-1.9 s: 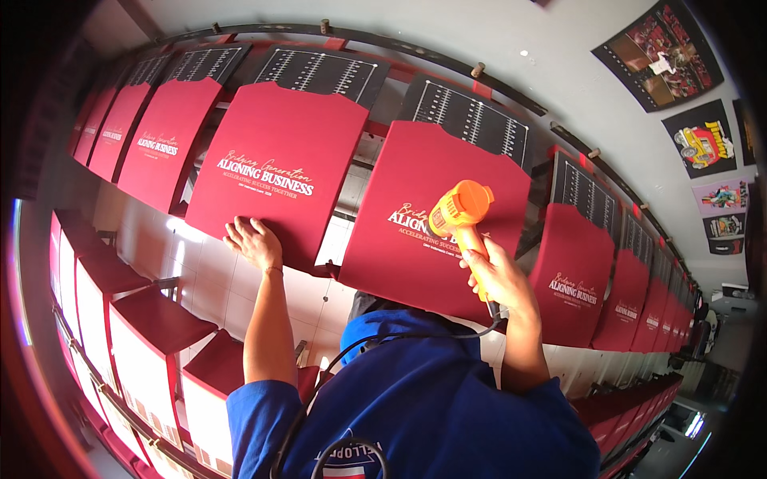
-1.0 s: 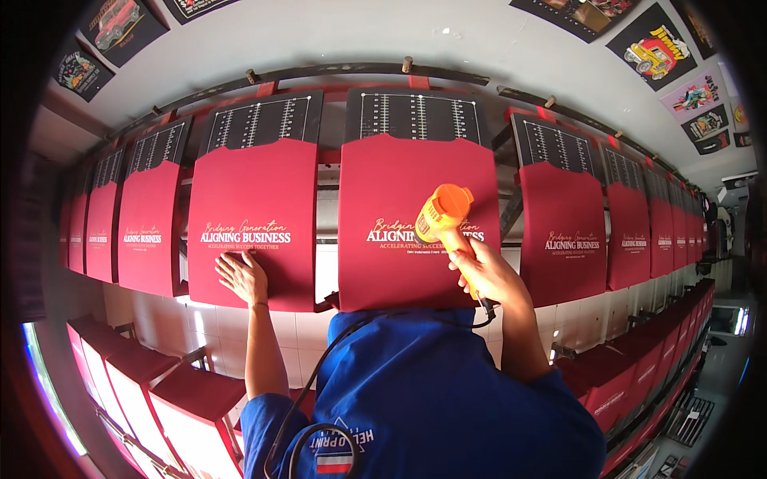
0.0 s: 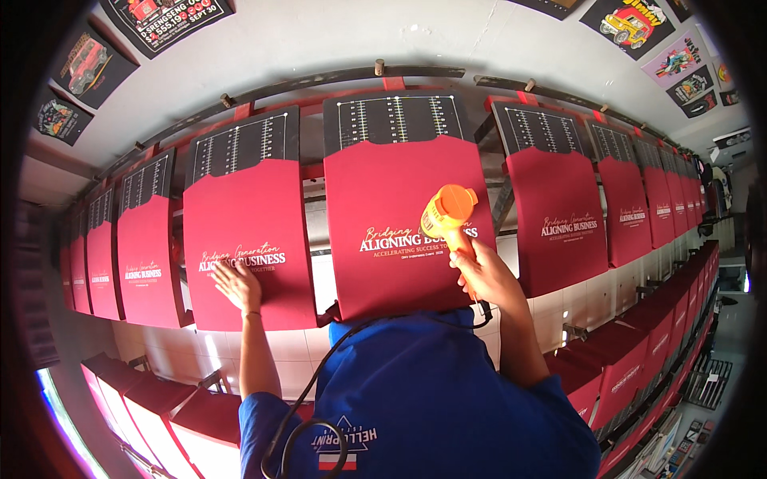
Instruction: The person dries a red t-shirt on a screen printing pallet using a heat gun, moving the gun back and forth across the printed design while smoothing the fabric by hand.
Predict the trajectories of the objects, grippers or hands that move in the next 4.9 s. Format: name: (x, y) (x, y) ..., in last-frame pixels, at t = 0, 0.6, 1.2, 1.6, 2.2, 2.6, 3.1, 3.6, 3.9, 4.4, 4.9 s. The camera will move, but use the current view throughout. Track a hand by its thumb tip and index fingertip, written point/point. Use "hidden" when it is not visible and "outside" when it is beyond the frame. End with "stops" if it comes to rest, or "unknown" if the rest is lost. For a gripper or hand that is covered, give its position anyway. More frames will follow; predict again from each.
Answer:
orange heat gun: (452, 223) (457, 232) (460, 230) (470, 223) (478, 224) (484, 221) (494, 222) (503, 220) (502, 222) (509, 224) (511, 221)
left hand: (237, 261)/(216, 262) (248, 264)/(226, 268) (272, 264)/(250, 259) (282, 272)/(263, 267) (284, 275)/(264, 275) (319, 262)/(295, 257) (178, 258)/(115, 243) (408, 331)/(442, 284) (427, 335)/(451, 292) (453, 350)/(461, 313) (486, 360)/(480, 326)
right hand: (454, 255)/(457, 260) (462, 263)/(466, 269) (464, 260)/(464, 262) (475, 254)/(475, 255) (487, 253)/(488, 254) (492, 251)/(493, 252) (500, 251)/(499, 254) (509, 249)/(505, 251) (509, 249)/(506, 254) (515, 253)/(512, 254) (516, 249)/(511, 249)

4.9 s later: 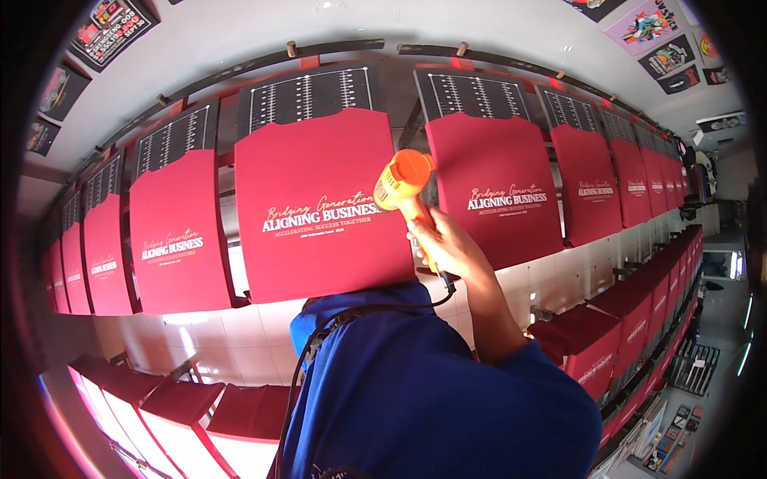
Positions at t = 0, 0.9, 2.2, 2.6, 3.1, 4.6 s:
orange heat gun: (406, 192) (353, 219) (359, 223) (329, 222) (349, 204) (504, 190)
right hand: (410, 224)/(410, 224) (362, 252)/(362, 249) (360, 253)/(365, 250) (326, 259)/(335, 262) (354, 241)/(359, 244) (521, 216)/(516, 216)

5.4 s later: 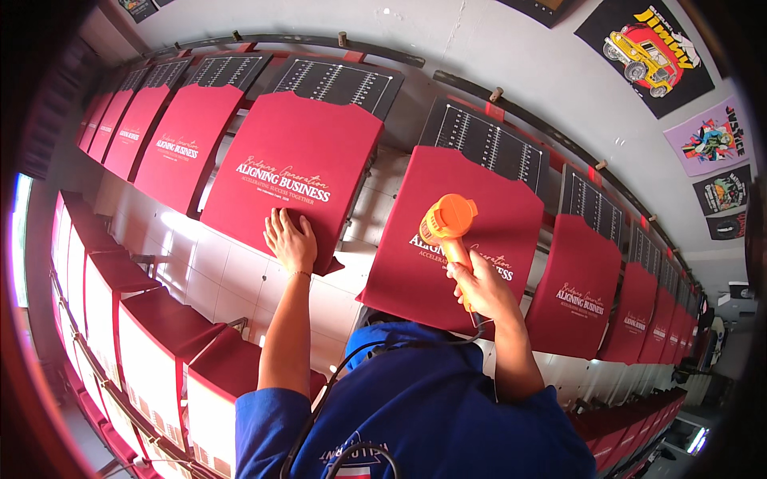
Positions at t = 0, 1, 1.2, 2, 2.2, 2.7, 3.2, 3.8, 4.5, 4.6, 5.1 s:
orange heat gun: (449, 232) (464, 235) (466, 237) (473, 242) (475, 242) (483, 245) (495, 254) (503, 259) (509, 262) (510, 263) (516, 266)
right hand: (452, 265)/(452, 266) (466, 268)/(466, 272) (467, 270)/(468, 273) (474, 275)/(475, 275) (475, 276)/(476, 275) (483, 278)/(482, 281) (488, 284)/(486, 291) (494, 288)/(491, 290) (498, 289)/(495, 292) (501, 289)/(497, 293) (505, 291)/(501, 296)

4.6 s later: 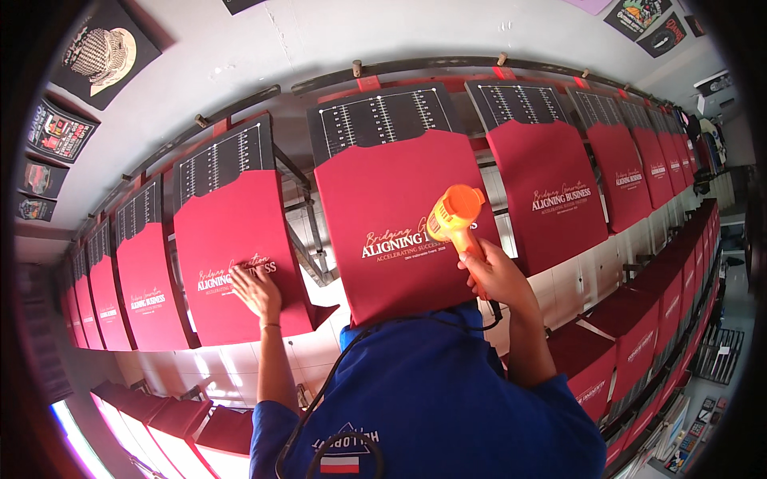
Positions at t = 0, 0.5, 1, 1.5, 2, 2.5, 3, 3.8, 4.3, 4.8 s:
orange heat gun: (458, 223) (466, 221) (472, 220) (481, 214) (487, 215) (491, 212) (500, 215) (506, 211) (512, 219) (467, 241)
left hand: (259, 266)/(234, 266) (273, 263)/(247, 262) (354, 246)/(326, 230) (363, 241)/(339, 227) (315, 244)/(330, 230) (364, 308)/(366, 305) (377, 272)/(349, 257) (387, 229)/(364, 209) (400, 268)/(375, 247) (391, 271)/(367, 251)
right hand: (462, 254)/(463, 256) (468, 252)/(469, 256) (476, 253)/(475, 254) (485, 247)/(486, 250) (497, 245)/(498, 248) (502, 240)/(503, 243) (511, 243)/(509, 245) (511, 241)/(508, 242) (518, 246)/(511, 247) (483, 269)/(477, 270)

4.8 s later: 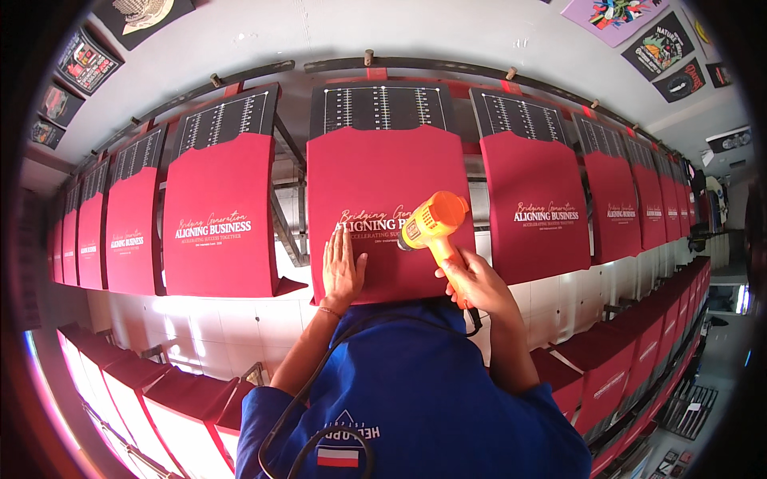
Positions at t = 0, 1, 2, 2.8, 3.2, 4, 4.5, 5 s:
orange heat gun: (436, 230) (396, 226) (441, 227) (491, 208) (552, 204) stops
left hand: (360, 253)/(341, 229) (236, 243)/(222, 239) (239, 240)/(228, 232) (290, 255)/(270, 250) (352, 264)/(325, 270) (360, 268)/(335, 271) unknown
right hand: (448, 261)/(443, 263) (405, 258)/(413, 267) (449, 259)/(451, 263) (502, 237)/(499, 242) (563, 232)/(555, 232) (563, 229)/(557, 231) stops

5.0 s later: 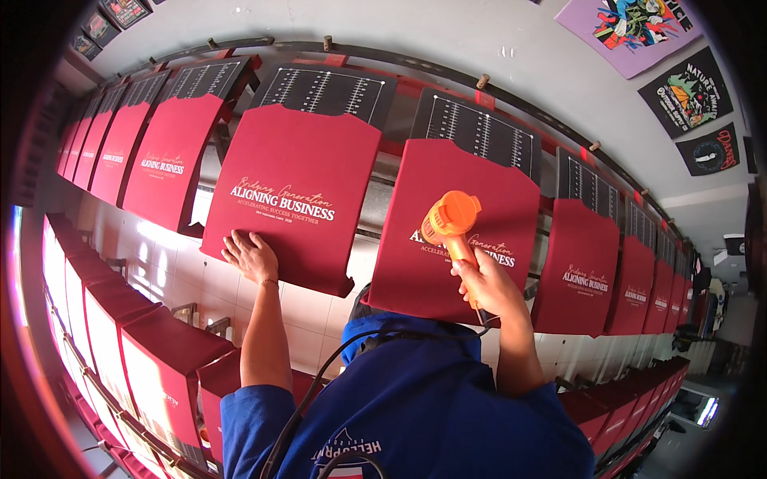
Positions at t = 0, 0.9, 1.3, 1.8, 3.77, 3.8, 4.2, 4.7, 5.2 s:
orange heat gun: (452, 228) (465, 231) (472, 234) (479, 236) (512, 247) (513, 247) (511, 248) (507, 243) (516, 242)
right hand: (457, 263)/(456, 262) (470, 264)/(471, 267) (476, 265)/(476, 270) (481, 268)/(478, 271) (507, 274)/(501, 274) (507, 274)/(502, 274) (512, 280)/(505, 278) (514, 275)/(508, 275) (523, 273)/(518, 274)

